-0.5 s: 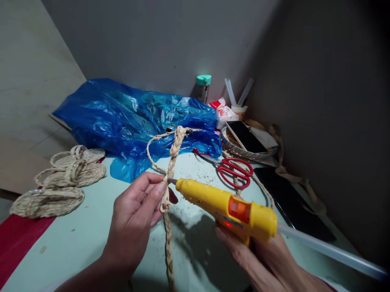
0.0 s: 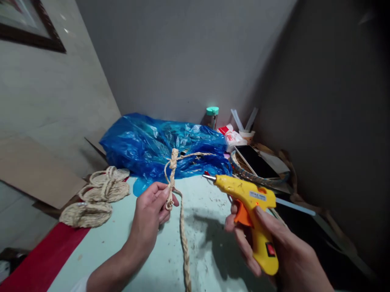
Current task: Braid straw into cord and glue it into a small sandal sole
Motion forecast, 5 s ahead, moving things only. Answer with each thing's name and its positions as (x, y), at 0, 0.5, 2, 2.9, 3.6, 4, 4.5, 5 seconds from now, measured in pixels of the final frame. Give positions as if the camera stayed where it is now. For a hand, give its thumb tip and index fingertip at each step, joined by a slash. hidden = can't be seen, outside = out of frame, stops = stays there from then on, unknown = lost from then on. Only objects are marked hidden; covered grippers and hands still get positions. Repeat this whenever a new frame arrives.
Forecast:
yellow hot glue gun: (253, 204) (226, 215) (257, 230) stops
small braided straw sole: (172, 173) (173, 169) (235, 209) (212, 218) (234, 209) (235, 201) (239, 202) (240, 209)
left hand: (174, 186)/(173, 194) (170, 181)/(169, 191) (215, 205)/(209, 226) (222, 218)/(219, 232) (210, 215)/(227, 208) (213, 210)/(227, 201) (223, 206)/(228, 204) (222, 212)/(224, 217)
right hand: (254, 204)/(228, 223) (224, 214)/(230, 237) (263, 214)/(251, 200) (239, 225)/(223, 225) (240, 225)/(232, 199) (242, 210)/(233, 193) (249, 211)/(235, 194) (255, 223)/(238, 203)

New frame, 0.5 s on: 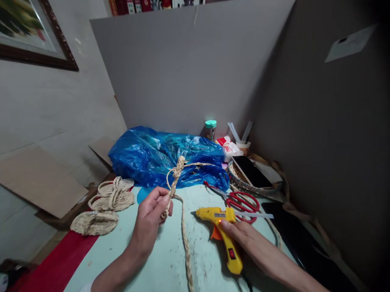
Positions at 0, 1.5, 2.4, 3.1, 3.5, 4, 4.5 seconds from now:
yellow hot glue gun: (223, 224) (245, 236) stops
small braided straw sole: (175, 182) (227, 217) (208, 225) (226, 217) (227, 211) (231, 212) (231, 218)
left hand: (173, 192)/(172, 201) (211, 214)/(206, 232) (217, 226)/(215, 238) (207, 223)/(220, 216) (210, 218)/(222, 211) (218, 214)/(222, 213) (217, 221)/(218, 224)
right hand: (220, 223)/(226, 244) (249, 221)/(237, 210) (230, 231)/(218, 232) (230, 231)/(224, 209) (233, 218)/(226, 204) (238, 219)/(227, 204) (243, 229)/(229, 212)

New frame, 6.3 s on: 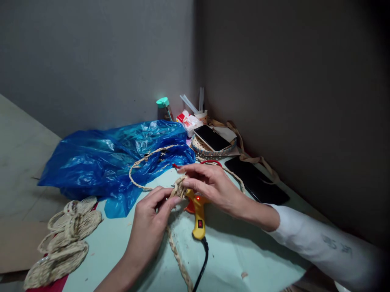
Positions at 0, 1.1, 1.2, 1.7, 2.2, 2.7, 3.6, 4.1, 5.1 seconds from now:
small braided straw sole: (179, 189) (175, 185) (178, 186) (179, 202) (178, 204) (171, 203) (171, 203) (140, 183) (127, 175)
red-handled scissors: (208, 165) (208, 165) (208, 165) (208, 165) (208, 165) (208, 165) (208, 165) (208, 165) (213, 202)
left hand: (178, 196)/(182, 194) (183, 195)/(172, 175) (180, 192)/(178, 179) (173, 201)/(178, 191) (172, 194)/(172, 189) (169, 189)/(164, 200) (171, 191)/(170, 200) (136, 173)/(135, 176) (112, 168)/(123, 171)
right hand: (184, 181)/(176, 169) (178, 187)/(183, 196) (181, 183)/(183, 194) (178, 198)/(179, 216) (184, 187)/(177, 205) (174, 208)/(183, 214) (187, 199)/(177, 200) (211, 151)/(207, 154) (202, 223)/(194, 186)

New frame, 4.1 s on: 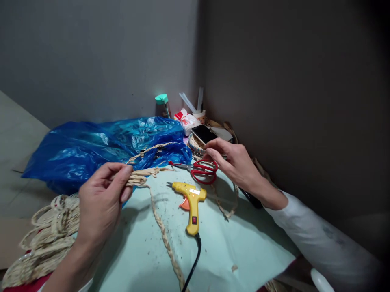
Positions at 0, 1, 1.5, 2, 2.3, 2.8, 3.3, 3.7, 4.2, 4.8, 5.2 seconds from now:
small braided straw sole: (136, 178) (123, 169) (154, 188) (154, 190) (153, 191) (143, 226) (122, 246) (102, 260) (118, 254) (162, 213) (164, 213)
red-handled scissors: (201, 170) (209, 199) (198, 209) (192, 209) (194, 211) (186, 246) (159, 271) (161, 258) (213, 177) (222, 182) (222, 182)
left hand: (132, 167)/(131, 171) (108, 161)/(119, 164) (145, 178)/(150, 181) (144, 179)/(149, 185) (144, 177)/(151, 185) (130, 215)/(136, 222) (108, 234)/(116, 244) (92, 245)/(96, 254) (112, 236)/(118, 241) (158, 201)/(159, 205) (160, 202)/(161, 209)
right hand: (209, 150)/(204, 152) (198, 218)/(190, 183) (182, 219)/(186, 204) (180, 213)/(182, 207) (185, 211)/(183, 214) (185, 246)/(183, 249) (148, 260)/(162, 264) (150, 254)/(165, 252) (221, 179)/(216, 179) (166, 223)/(164, 208) (166, 224)/(168, 214)

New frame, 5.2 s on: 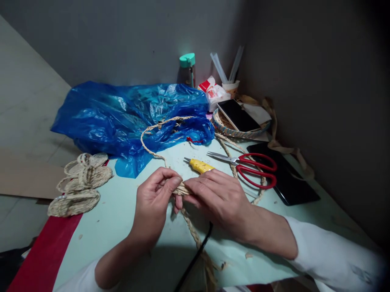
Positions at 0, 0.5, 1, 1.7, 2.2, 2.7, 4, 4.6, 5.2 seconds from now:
small braided straw sole: (182, 188) (182, 186) (187, 193) (186, 175) (184, 176) (185, 180) (196, 191) (195, 189) (198, 187)
left hand: (179, 177)/(179, 184) (178, 186)/(186, 180) (180, 198)/(192, 190) (173, 183)/(173, 164) (188, 180)/(188, 178) (179, 185)/(186, 193) (191, 185)/(194, 190) (190, 188)/(197, 200) (195, 194)/(202, 199)
right hand: (183, 200)/(186, 190) (193, 198)/(182, 180) (197, 200)/(187, 191) (200, 180)/(196, 172) (195, 184)/(193, 175) (190, 184)/(193, 188) (193, 181)/(200, 189) (196, 182)/(198, 187) (198, 182)/(202, 187)

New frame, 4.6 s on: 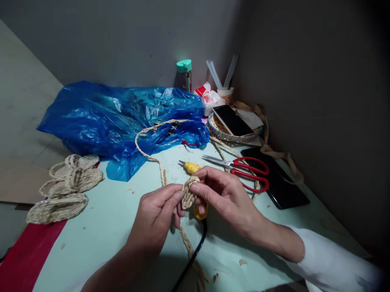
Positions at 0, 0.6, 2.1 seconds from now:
small braided straw sole: (190, 192) (193, 191) (37, 169)
left hand: (184, 191)/(191, 204) (189, 198)/(196, 203) (43, 177)/(56, 175)
right hand: (190, 185)/(192, 191) (192, 185)/(196, 191) (166, 224)/(146, 205)

